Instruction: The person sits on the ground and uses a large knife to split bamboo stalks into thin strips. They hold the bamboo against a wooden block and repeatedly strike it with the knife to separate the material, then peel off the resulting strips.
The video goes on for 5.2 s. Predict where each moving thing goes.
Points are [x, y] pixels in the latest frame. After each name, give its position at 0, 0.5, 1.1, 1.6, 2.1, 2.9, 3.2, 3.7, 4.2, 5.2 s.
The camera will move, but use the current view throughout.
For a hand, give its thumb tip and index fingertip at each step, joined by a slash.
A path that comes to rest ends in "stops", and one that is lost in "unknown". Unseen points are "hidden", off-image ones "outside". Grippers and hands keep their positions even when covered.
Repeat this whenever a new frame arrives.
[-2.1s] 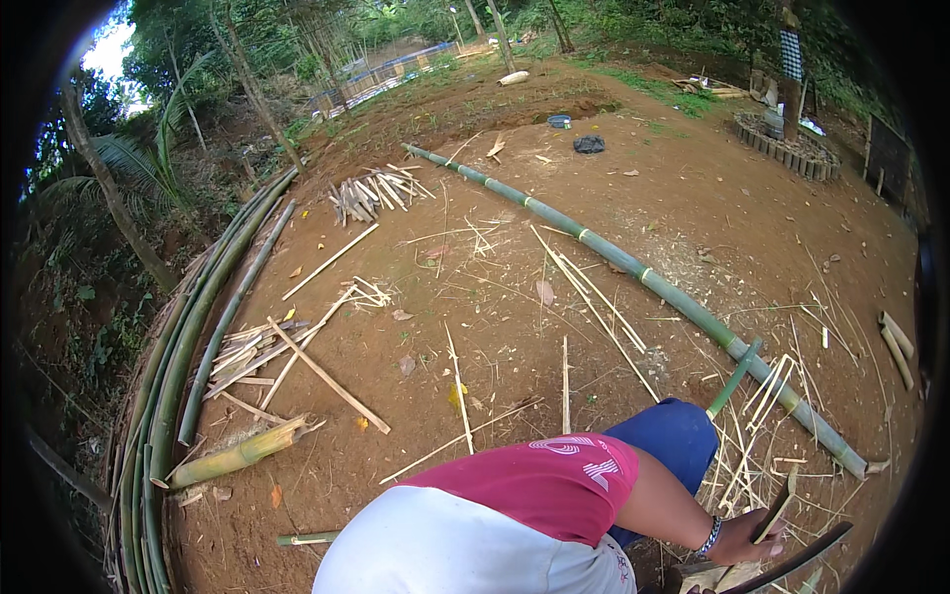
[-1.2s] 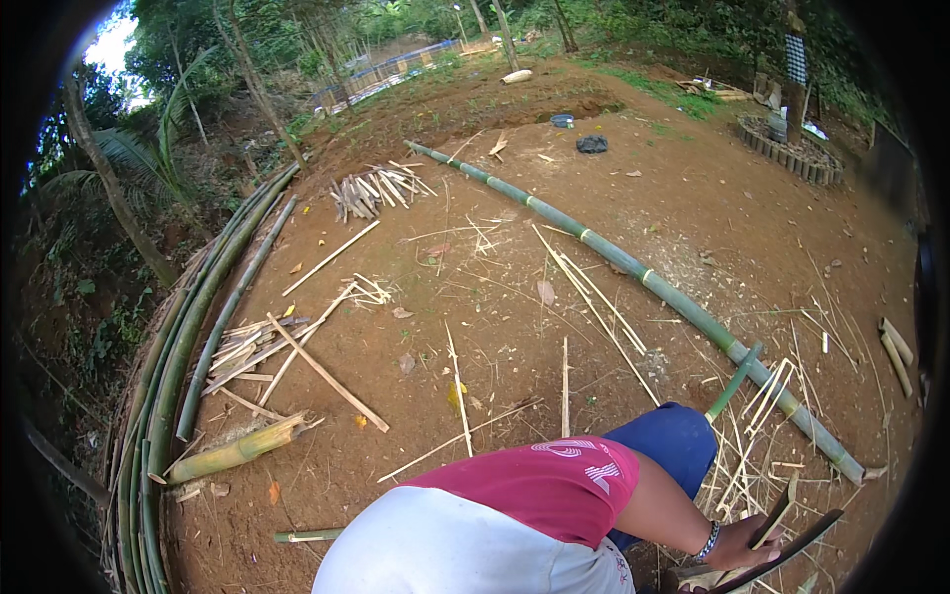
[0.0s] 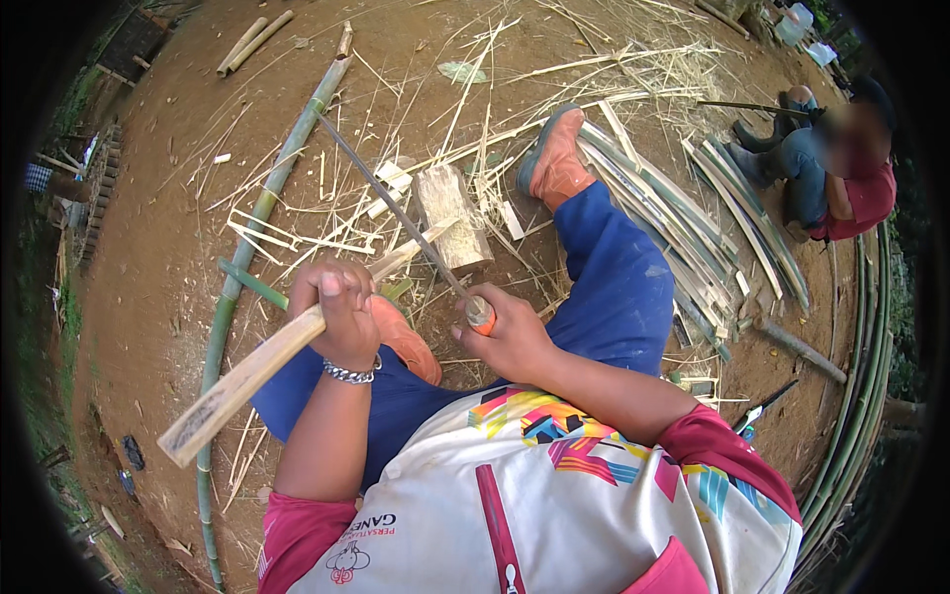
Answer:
large knife with orange handle: [411, 229] [403, 254] [359, 284] [357, 288] [352, 290] [363, 276] [356, 286] [364, 269] [371, 264] [375, 272]
tapered split bamboo strip: [309, 322] [330, 304] [331, 335] [331, 339] [336, 338] [341, 331] [344, 323] [347, 300] [362, 287] [369, 281]
left hand: [322, 278]/[343, 286] [330, 284]/[349, 282] [328, 323]/[347, 317] [320, 336]/[345, 329] [328, 335]/[350, 332] [330, 335]/[351, 326] [323, 332]/[349, 324] [308, 325]/[342, 313] [313, 324]/[350, 314] [319, 333]/[352, 324]
right hand: [460, 332]/[468, 304] [469, 327]/[473, 305] [449, 341]/[445, 314] [448, 340]/[442, 314] [448, 336]/[442, 312] [454, 328]/[447, 302] [454, 328]/[448, 304] [451, 321]/[446, 301] [457, 320]/[451, 296] [464, 310]/[459, 288]

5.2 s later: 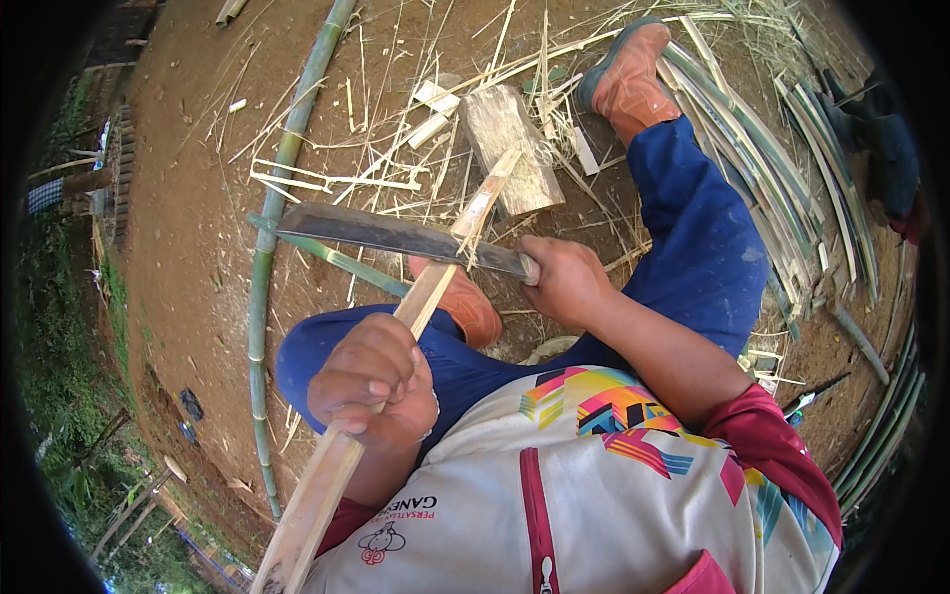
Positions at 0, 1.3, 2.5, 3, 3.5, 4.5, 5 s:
large knife with orange handle: [416, 239] [434, 216] [460, 196] [443, 210] [485, 160] [480, 163] [494, 160]
tapered split bamboo strip: [398, 330] [407, 292] [407, 284] [408, 288] [399, 290] [391, 282] [389, 284]
left hand: [338, 429]/[382, 393] [331, 417]/[371, 388] [333, 419]/[365, 385] [328, 408]/[365, 385] [319, 407]/[359, 388] [306, 401]/[347, 386] [305, 399]/[346, 382]
right hand: [528, 283]/[522, 256] [537, 266]/[538, 253] [546, 255]/[544, 238] [538, 253]/[534, 237] [551, 225]/[547, 212] [554, 210]/[549, 198] [563, 211]/[561, 197]

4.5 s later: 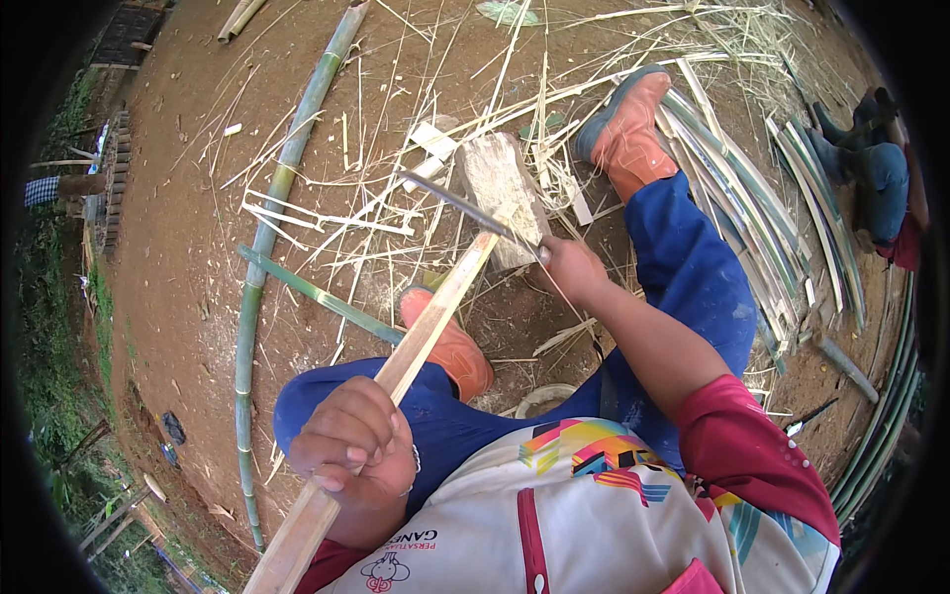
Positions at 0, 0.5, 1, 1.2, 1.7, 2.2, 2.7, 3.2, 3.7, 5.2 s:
large knife with orange handle: [478, 214] [491, 210] [511, 205] [441, 244] [377, 334] [383, 315] [410, 288] [410, 290] [448, 254] [499, 200]
tapered split bamboo strip: [402, 364] [401, 366] [362, 388] [362, 405] [397, 420] [389, 412] [380, 416] [376, 411] [386, 392] [386, 348]
left hand: [323, 483]/[360, 463] [322, 481]/[359, 460] [278, 443]/[331, 424] [288, 456]/[341, 428] [337, 494]/[384, 458] [315, 482]/[364, 452] [308, 474]/[357, 447] [302, 465]/[353, 442] [306, 475]/[357, 448] [268, 461]/[327, 442]
right hand: [551, 265]/[545, 251] [559, 264]/[556, 249] [557, 264]/[555, 248] [525, 310]/[523, 292] [499, 381]/[502, 359] [500, 364]/[498, 340] [519, 340]/[514, 317] [522, 345]/[515, 321] [536, 311]/[530, 291] [564, 245]/[562, 236]

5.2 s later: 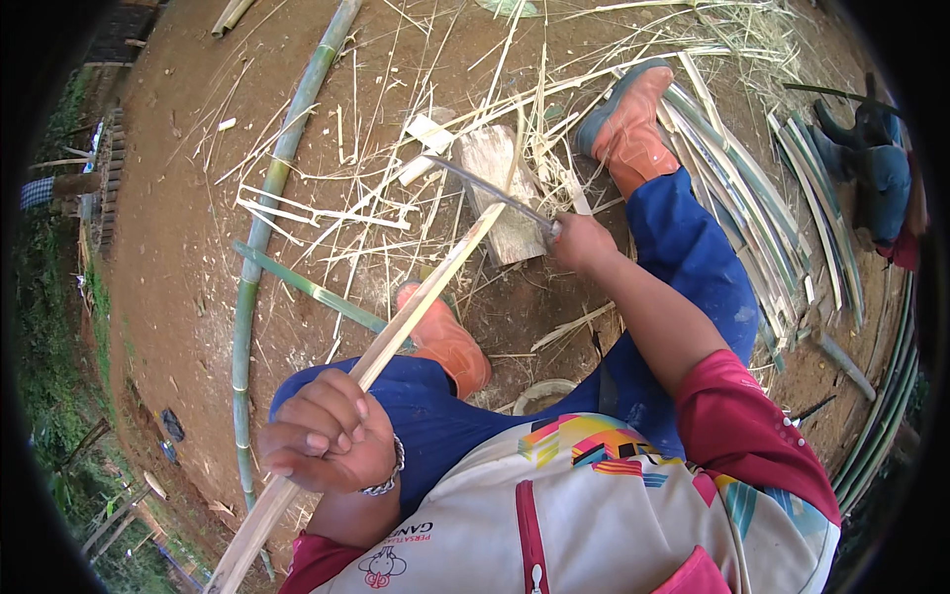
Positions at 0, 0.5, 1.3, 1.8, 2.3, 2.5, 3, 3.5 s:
large knife with orange handle: [496, 193] [463, 210] [363, 306] [383, 283] [401, 256] [357, 303] [395, 257] [437, 224]
tapered split bamboo strip: [380, 352] [361, 392] [361, 399] [355, 392] [354, 392] [356, 390] [352, 377] [354, 366]
left hand: [263, 469]/[321, 449] [274, 500]/[326, 439] [282, 486]/[338, 446] [267, 474]/[326, 442] [269, 473]/[328, 439] [268, 474]/[327, 441] [252, 460]/[312, 433] [246, 455]/[305, 431]
right hand: [561, 239]/[560, 230] [539, 270]/[539, 256] [491, 355]/[490, 331] [503, 335]/[498, 306] [507, 324]/[513, 303] [490, 351]/[485, 327] [509, 313]/[504, 287] [529, 287]/[526, 268]

